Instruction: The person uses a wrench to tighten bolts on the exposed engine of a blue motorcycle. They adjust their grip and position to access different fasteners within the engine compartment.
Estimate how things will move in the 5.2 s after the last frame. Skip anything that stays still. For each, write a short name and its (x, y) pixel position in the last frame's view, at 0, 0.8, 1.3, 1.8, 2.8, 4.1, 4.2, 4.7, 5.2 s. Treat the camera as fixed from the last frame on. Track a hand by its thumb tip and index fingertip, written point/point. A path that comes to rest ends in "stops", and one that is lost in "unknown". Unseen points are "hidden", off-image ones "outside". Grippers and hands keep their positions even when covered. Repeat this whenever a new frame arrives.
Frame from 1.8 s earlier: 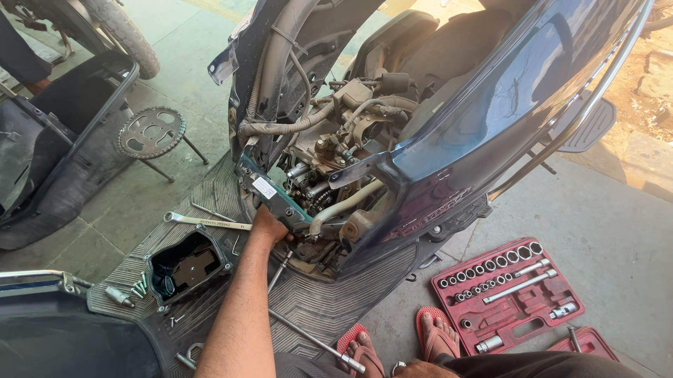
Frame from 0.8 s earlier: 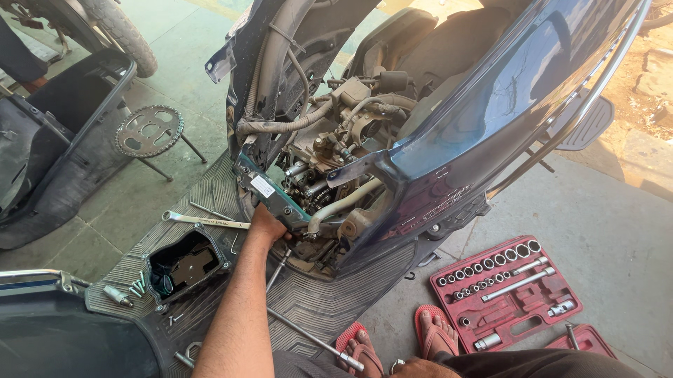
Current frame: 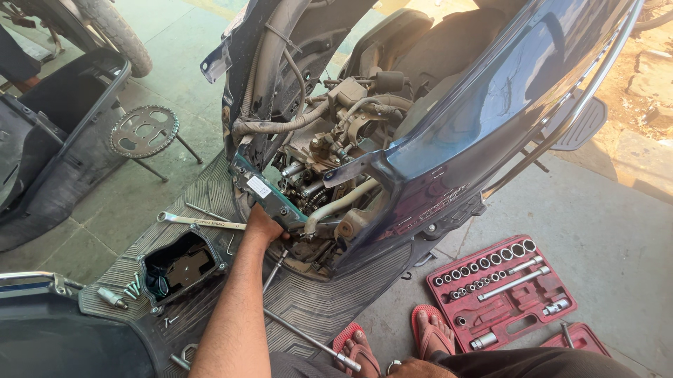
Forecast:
silver ring wrench: hidden hidden hidden hidden hidden (446, 220) (392, 192) (324, 156) (320, 158)
left hand: (286, 218)/(284, 206) (282, 218)/(280, 213) (280, 211)/(282, 211) (281, 215)/(281, 214) (272, 181)/(264, 177) (299, 177)/(295, 173) (302, 175)/(299, 172) (300, 170)/(308, 169) (302, 167)/(308, 167)

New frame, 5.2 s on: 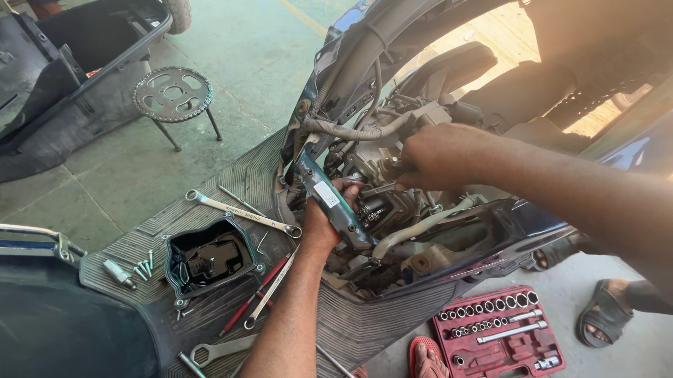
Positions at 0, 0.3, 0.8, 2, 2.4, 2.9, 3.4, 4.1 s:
silver ring wrench: (387, 186) (385, 179) (387, 171) (385, 140) (380, 140) (377, 136) (377, 132) (345, 131)
right hand: (404, 188)/(421, 177) (398, 177)/(423, 167) (420, 152)/(414, 146) (396, 86)/(402, 82) (393, 88)/(402, 90) (386, 81)/(395, 85) (390, 87)/(392, 81) (335, 87)/(340, 84)

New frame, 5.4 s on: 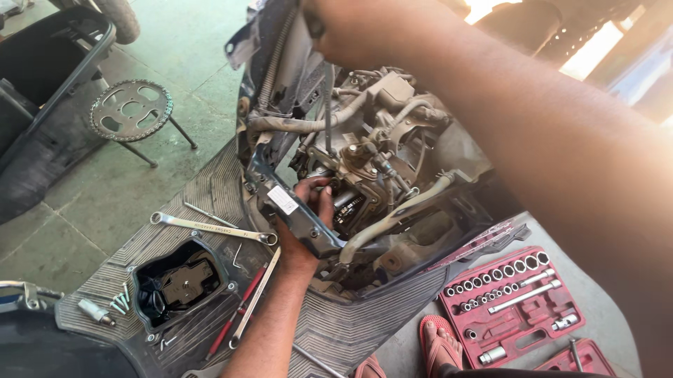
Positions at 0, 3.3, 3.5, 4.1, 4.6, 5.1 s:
silver ring wrench: (328, 110) (340, 94) (364, 95) (476, 98) (471, 98) (466, 98)
right hand: (322, 39)/(317, 33) (327, 23)/(303, 7) unknown

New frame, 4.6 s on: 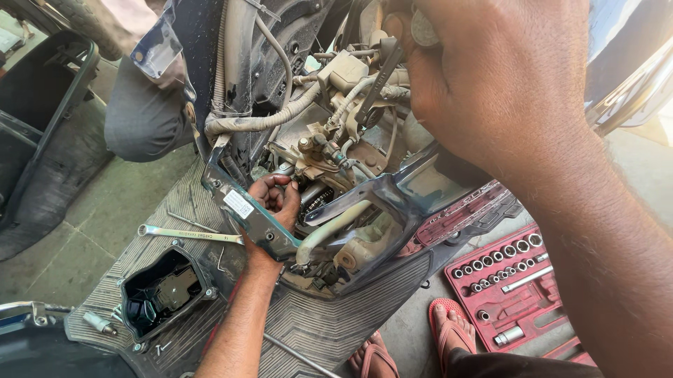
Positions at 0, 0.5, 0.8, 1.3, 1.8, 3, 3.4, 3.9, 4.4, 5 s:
right hand: (455, 50)/(417, 13) (448, 55)/(410, 26) (443, 54)/(411, 29) (437, 51)/(410, 26) (433, 55)/(407, 36) (430, 48)/(406, 30) (429, 49)/(407, 29) (434, 51)/(401, 31) (437, 52)/(402, 28) (429, 51)/(397, 32)

